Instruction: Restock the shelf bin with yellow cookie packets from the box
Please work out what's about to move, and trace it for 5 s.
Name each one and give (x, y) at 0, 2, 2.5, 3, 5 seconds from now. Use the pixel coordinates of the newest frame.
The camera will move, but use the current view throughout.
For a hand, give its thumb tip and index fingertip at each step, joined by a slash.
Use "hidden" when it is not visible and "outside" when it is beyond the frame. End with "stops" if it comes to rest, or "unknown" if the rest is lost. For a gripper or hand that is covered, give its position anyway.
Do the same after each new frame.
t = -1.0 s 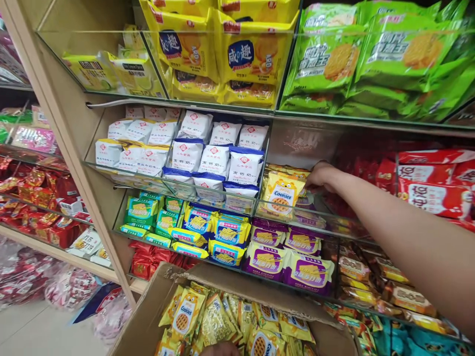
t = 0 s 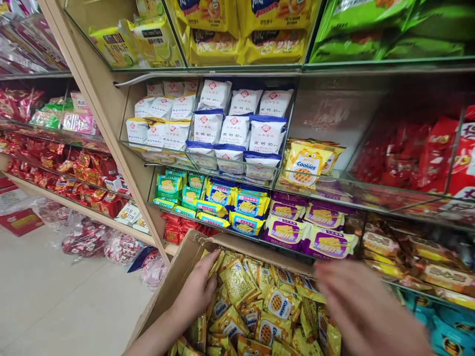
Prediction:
yellow cookie packet: (215, 263) (328, 157) (327, 159) (328, 160) hidden
right hand: (325, 289)/(315, 275) (325, 167)/(328, 157) (314, 168)/(324, 160) (336, 142)/(354, 125) (312, 154)/(331, 150)

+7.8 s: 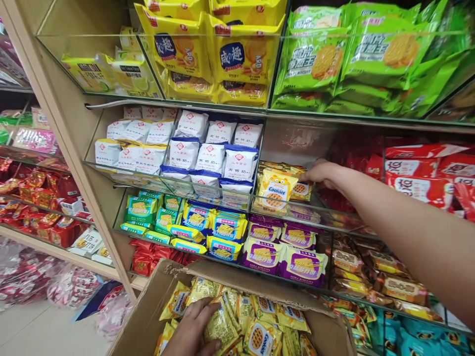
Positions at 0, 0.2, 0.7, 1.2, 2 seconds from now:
yellow cookie packet: (222, 327) (222, 327) (220, 331) (241, 332) (271, 324)
left hand: (210, 341)/(220, 307) (211, 339)/(220, 306) (209, 336)/(219, 303) (237, 331)/(228, 303) (262, 317)/(247, 268)
right hand: (287, 180)/(297, 172) (285, 181)/(290, 174) (297, 181)/(296, 175) (282, 305)/(279, 278) outside/(309, 318)

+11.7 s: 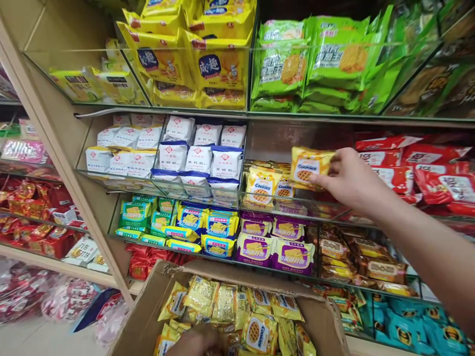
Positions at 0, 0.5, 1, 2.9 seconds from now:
yellow cookie packet: (310, 168) (293, 184) (288, 187) hidden
right hand: (306, 175)/(319, 161) (289, 195)/(298, 170) (290, 185)/(294, 163) (288, 190)/(302, 167)

